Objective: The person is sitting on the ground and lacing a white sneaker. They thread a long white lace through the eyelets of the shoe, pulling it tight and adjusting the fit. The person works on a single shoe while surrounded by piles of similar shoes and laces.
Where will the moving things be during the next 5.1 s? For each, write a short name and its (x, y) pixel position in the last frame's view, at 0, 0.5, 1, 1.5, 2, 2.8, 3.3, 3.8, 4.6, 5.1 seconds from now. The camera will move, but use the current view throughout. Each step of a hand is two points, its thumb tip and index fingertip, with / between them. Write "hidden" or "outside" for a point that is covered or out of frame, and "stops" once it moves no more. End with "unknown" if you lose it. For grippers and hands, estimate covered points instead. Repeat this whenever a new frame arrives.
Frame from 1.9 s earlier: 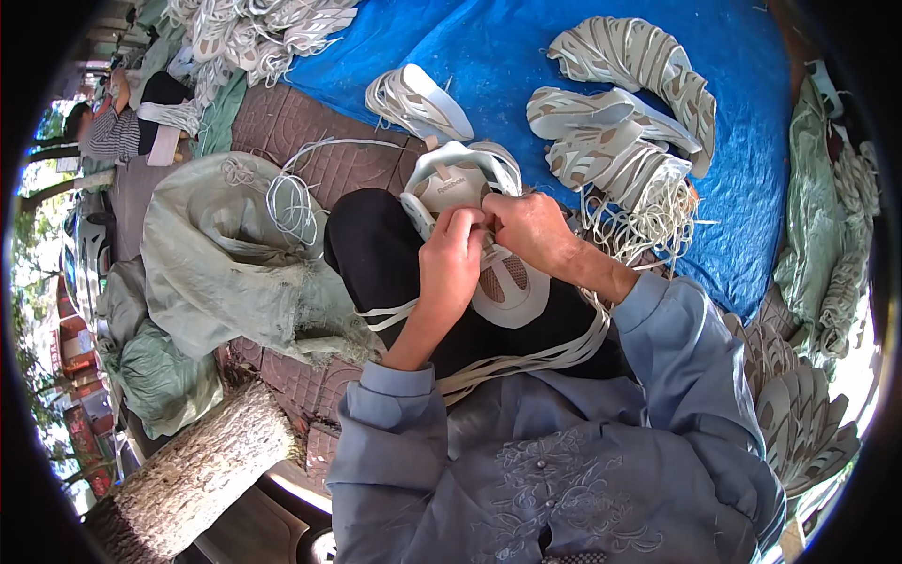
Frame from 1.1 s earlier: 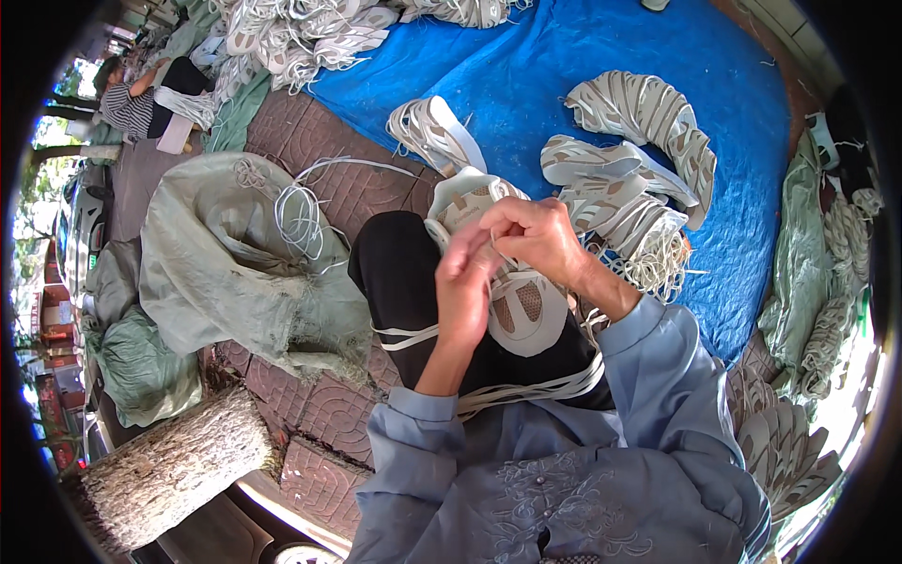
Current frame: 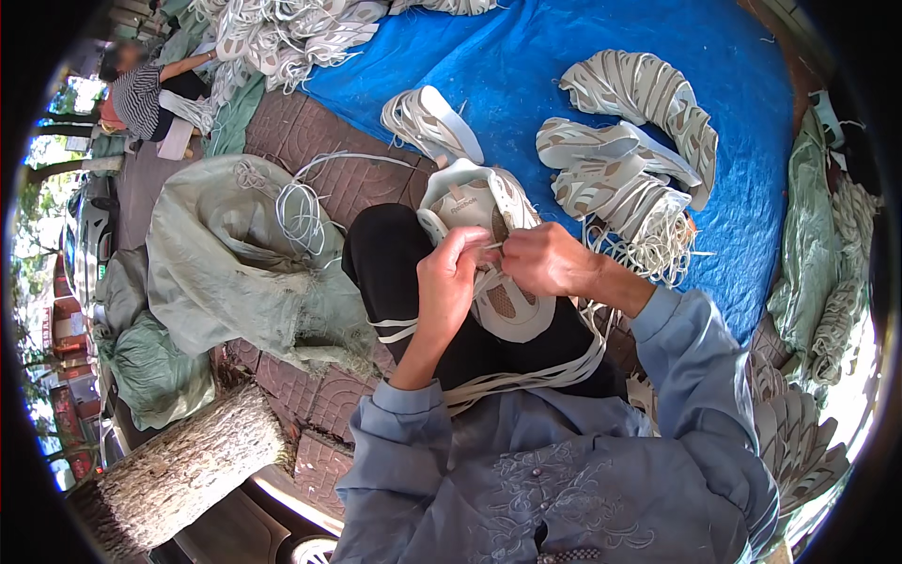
long white shoelace: (493, 248) (478, 234) (455, 252) (468, 205) (499, 265) (450, 299) (449, 299) (461, 304) (479, 288) (459, 238)
left hand: (474, 247)/(481, 233) (474, 222)/(480, 213) (309, 120)/(322, 124) (309, 73)/(293, 51) (487, 275)/(489, 259) (351, 346)/(351, 332) (369, 330)/(360, 320) (428, 336)/(427, 335) (514, 343)/(519, 321) (514, 343)/(518, 322)
right hand: (515, 271)/(513, 265) (484, 220)/(486, 217) (485, 252)/(465, 215) (485, 219)/(475, 231) (482, 196)/(467, 215) (459, 221)/(450, 245) (467, 226)/(456, 247) (465, 227)/(455, 248) (421, 210)/(439, 234) (372, 3)/(371, 31)

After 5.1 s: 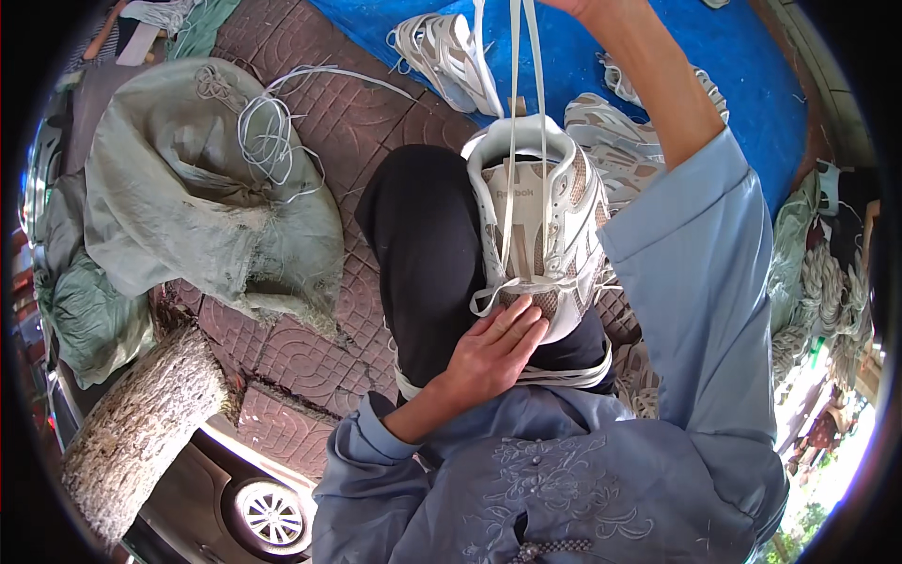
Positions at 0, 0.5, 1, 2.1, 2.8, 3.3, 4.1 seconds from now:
white and beige sneaker upper: (536, 228) (538, 248) (573, 278) (544, 242) stops
long white shoelace: (513, 226) (514, 250) (551, 252) (519, 240) (531, 231) (535, 201) (542, 251)
left hand: (529, 341)/(541, 323) (467, 291)/(471, 275) (539, 175)/(547, 163) (475, 106)/(492, 125) (455, 66)/(476, 83) outside (262, 83)/(278, 80)
right hand: outside outside outside (581, 248)/(591, 257) (562, 258)/(569, 256) (570, 240)/(570, 219) (770, 78)/(751, 50)

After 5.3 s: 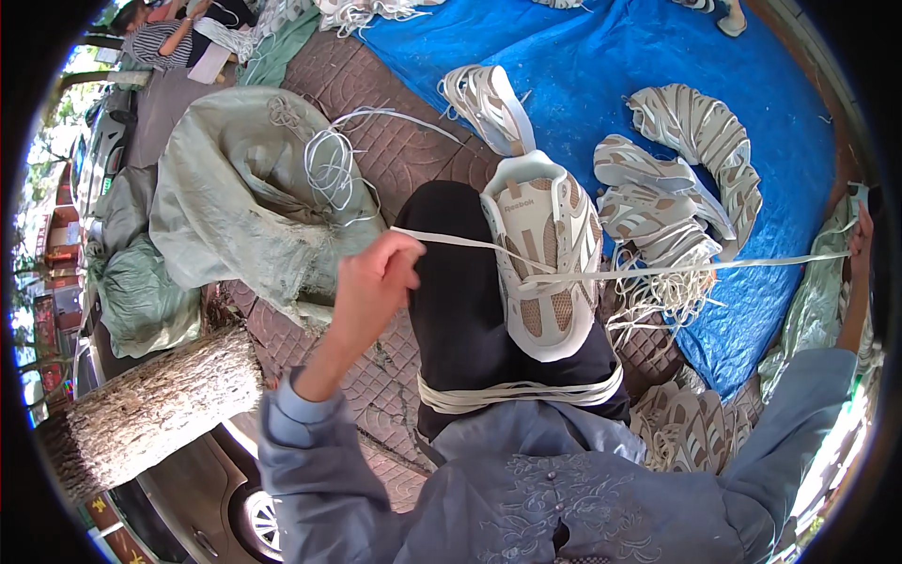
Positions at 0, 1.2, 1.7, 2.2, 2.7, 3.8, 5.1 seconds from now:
long white shoelace: (550, 274) (555, 260) (546, 267) (529, 279) (522, 299) (526, 286) (537, 281)
left hand: (410, 258)/(414, 245) (127, 298)/(128, 296) (198, 241)/(205, 231) (497, 283)/(512, 274) (516, 295)/(520, 288) (512, 286)/(509, 280) (516, 268)/(511, 269)

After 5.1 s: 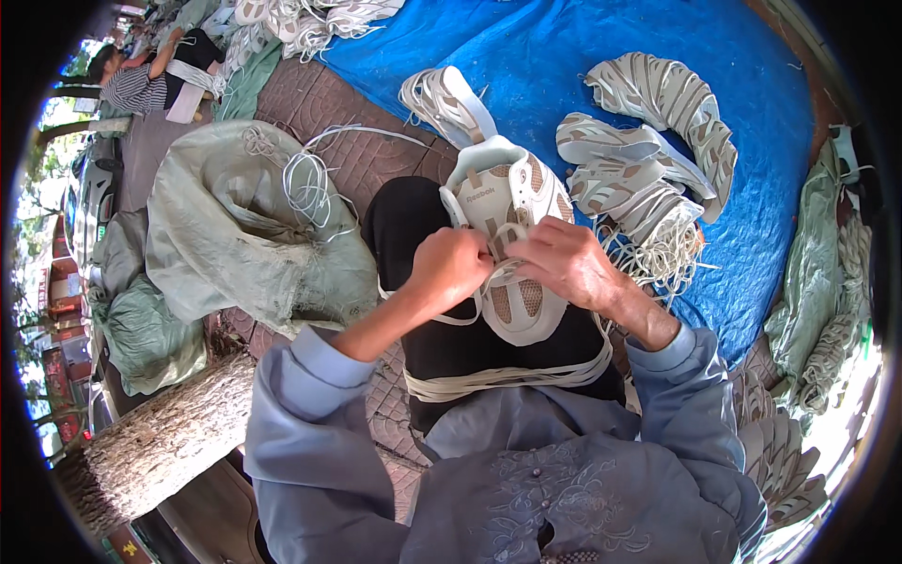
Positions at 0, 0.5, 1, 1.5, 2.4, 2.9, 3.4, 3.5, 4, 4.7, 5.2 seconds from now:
long white shoelace: (502, 262) (498, 254) (510, 253) (508, 258) (515, 261) (529, 250) (480, 246) (498, 205) (499, 239) stops
left hand: (482, 253)/(478, 255) (477, 233)/(468, 236) (479, 223)/(483, 224) (498, 220)/(501, 216) (518, 233)/(522, 240) (516, 242)/(513, 237) (456, 198)/(463, 181) (476, 203)/(487, 182) (189, 239)/(187, 239) (490, 272)/(485, 265) (464, 251)/(466, 244)
right hand: (522, 277)/(509, 245) (527, 240)/(521, 230) (540, 242)/(539, 233) (536, 250)/(543, 246) (524, 252)/(533, 247) (533, 244)/(532, 217) (490, 262)/(488, 240) (472, 259)/(478, 250) (721, 72)/(728, 93) (532, 235)/(521, 228) (555, 199)/(544, 195)

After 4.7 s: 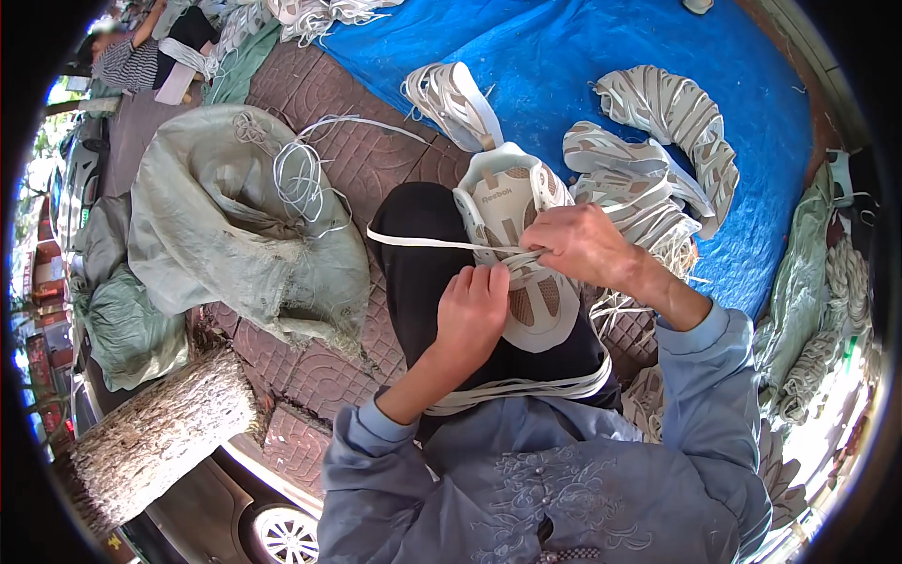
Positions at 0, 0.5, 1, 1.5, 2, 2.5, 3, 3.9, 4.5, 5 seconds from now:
long white shoelace: (513, 254) (516, 253) (519, 249) (527, 266) (511, 255) (518, 243) (515, 249) (513, 249) (516, 256) (506, 249)
left hand: (501, 287)/(498, 281) (477, 267)/(480, 260) (493, 273)/(500, 264) (494, 256)/(503, 251) (487, 266)/(493, 255) (482, 278)/(489, 265) (485, 246)/(488, 237) (520, 289)/(508, 292) (482, 251)/(485, 242) (365, 231)/(370, 223)
right hand: (545, 252)/(536, 245) (572, 217)/(563, 213) (621, 157)/(612, 150) (534, 247)/(521, 239) (536, 245)/(518, 234) (559, 195)/(552, 190) (572, 265)/(565, 247) (534, 287)/(536, 267) (571, 278)/(577, 264) (556, 262)/(558, 254)

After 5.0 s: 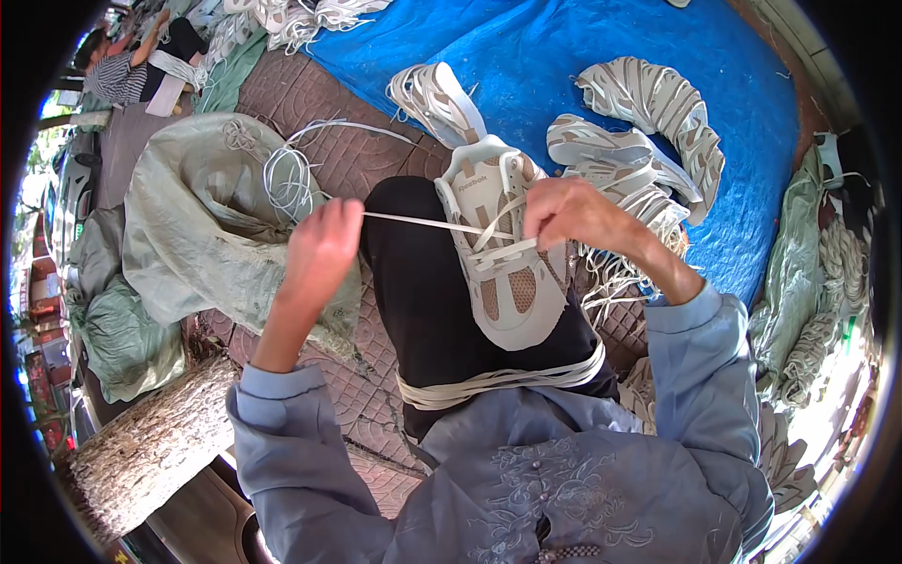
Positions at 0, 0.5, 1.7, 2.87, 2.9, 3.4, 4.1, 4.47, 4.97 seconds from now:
long white shoelace: (488, 237) (492, 239) (457, 224) (489, 236) (492, 235) (500, 228) (499, 242) (495, 228) (502, 224)
left hand: (349, 227)/(353, 219) (320, 228)/(323, 220) (459, 270)/(460, 263) (474, 251)/(470, 247) (475, 253)/(471, 248) (479, 259)/(483, 247) (477, 242)/(481, 228) (471, 253)/(474, 236) (475, 260)/(480, 242)
right hand: (539, 247)/(540, 239) (536, 230)/(526, 208) (485, 248)/(475, 239) (515, 233)/(516, 224) (519, 227)/(520, 218) (535, 184)/(529, 183) (508, 228)/(490, 212) (513, 206)/(502, 200) (543, 173)/(536, 172)

